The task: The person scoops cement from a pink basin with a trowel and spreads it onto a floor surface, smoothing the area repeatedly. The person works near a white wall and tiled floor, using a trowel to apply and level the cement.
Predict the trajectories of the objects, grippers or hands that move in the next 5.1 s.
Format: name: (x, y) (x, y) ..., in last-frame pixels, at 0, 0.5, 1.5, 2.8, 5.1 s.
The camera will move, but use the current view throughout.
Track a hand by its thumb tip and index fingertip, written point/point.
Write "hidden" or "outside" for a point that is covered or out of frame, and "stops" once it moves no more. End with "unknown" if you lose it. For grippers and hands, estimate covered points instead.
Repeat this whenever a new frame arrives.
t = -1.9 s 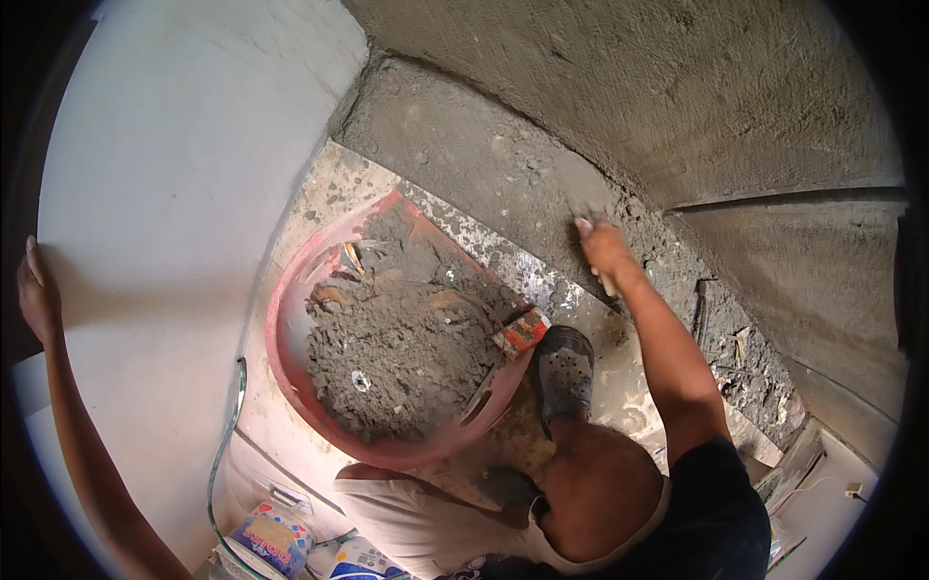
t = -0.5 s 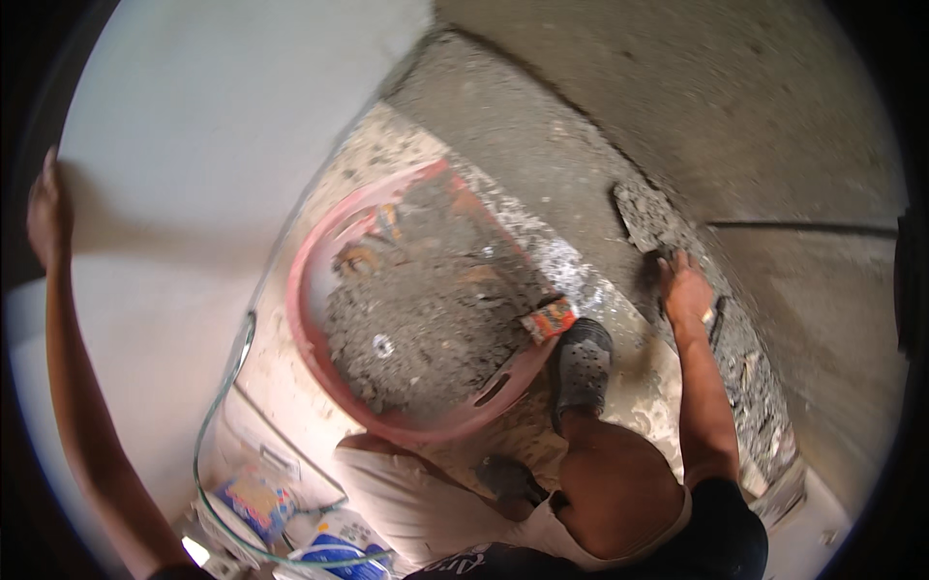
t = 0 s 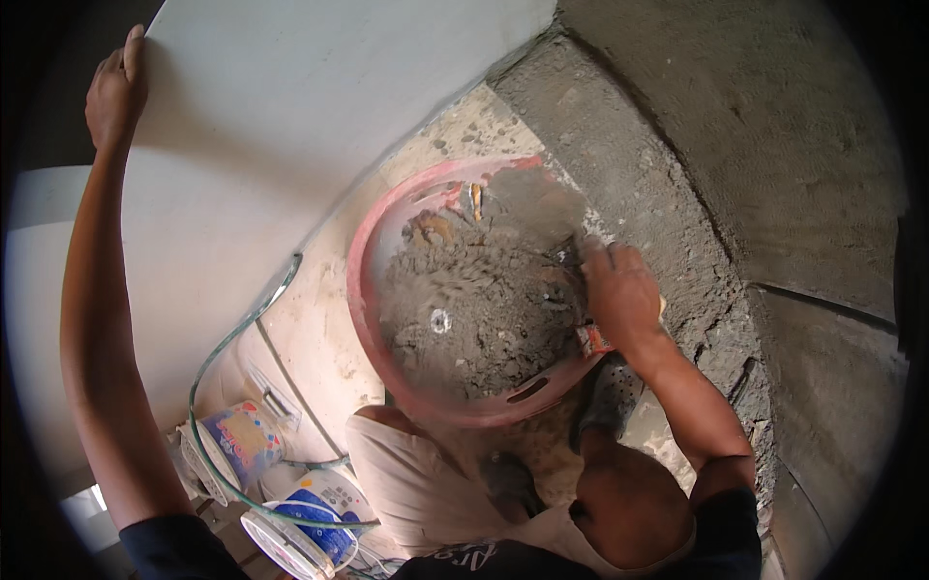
metal trowel with wooden handle: (559, 223) (621, 156) (685, 257) (651, 217) (699, 264)
left hand: (133, 37)/(122, 47) (125, 54)/(118, 59) stops
right hand: (583, 274)/(590, 244) (622, 177)/(632, 180) (697, 297)/(708, 285) (666, 243)/(671, 242) (716, 294)/(727, 287)

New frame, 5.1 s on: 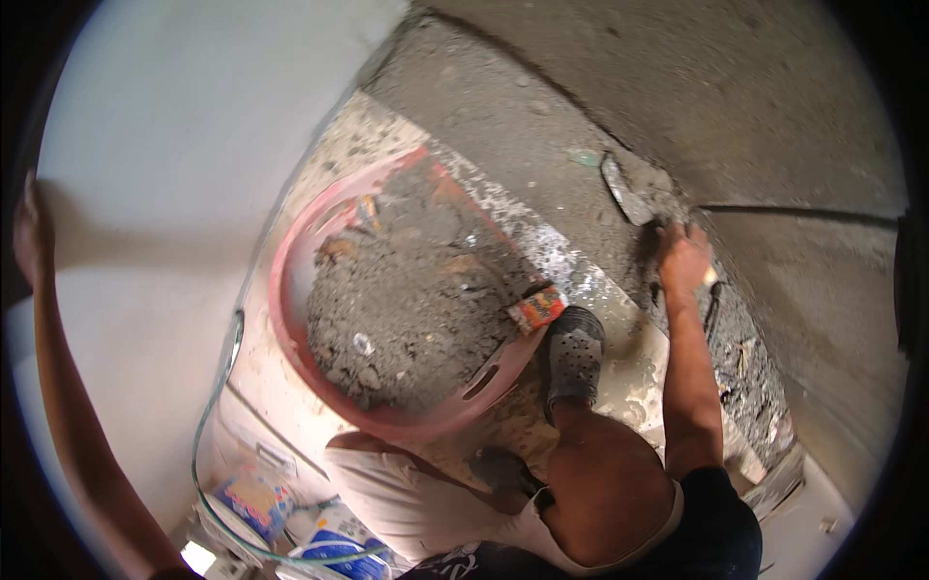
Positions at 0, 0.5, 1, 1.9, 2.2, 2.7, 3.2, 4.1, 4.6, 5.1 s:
metal trowel with wooden handle: (636, 206) (424, 267) (461, 179) (613, 190) (634, 204) (641, 212) (402, 264) (408, 143) (559, 209) (690, 431)
right hand: (662, 232)/(673, 222) (487, 271)/(483, 248) (485, 201)/(500, 197) (637, 223)/(648, 216) (660, 233)/(671, 219) (670, 250)/(678, 232) (481, 302)/(464, 278) (441, 162)/(450, 150) (579, 280)/(583, 270) (669, 507)/(680, 490)

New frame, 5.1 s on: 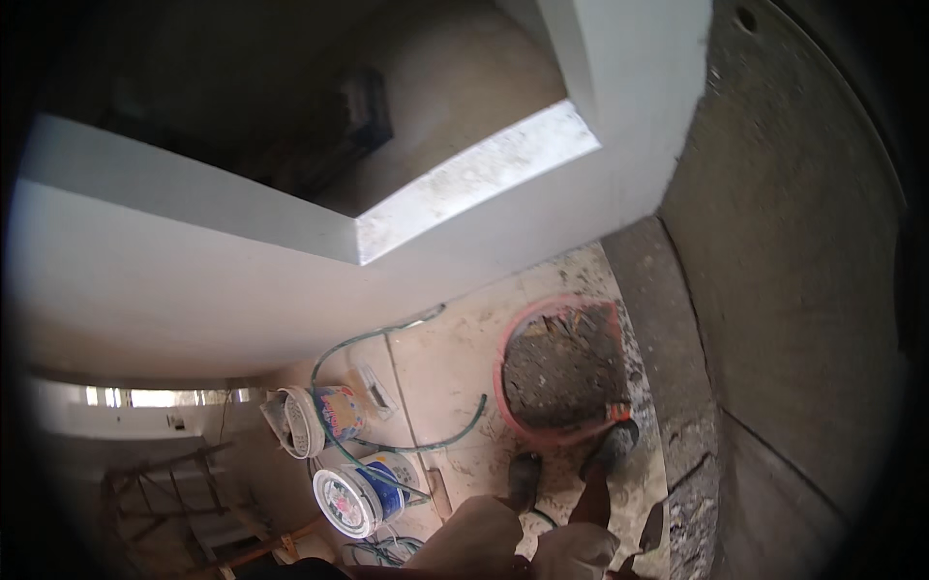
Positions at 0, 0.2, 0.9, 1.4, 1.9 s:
metal trowel with wooden handle: (652, 531) (642, 552) (546, 565) (562, 574) outside
left hand: (527, 544)/(524, 536) (502, 577)/(501, 570) outside outside outside
right hand: (612, 571)/(624, 565) outside outside outside outside

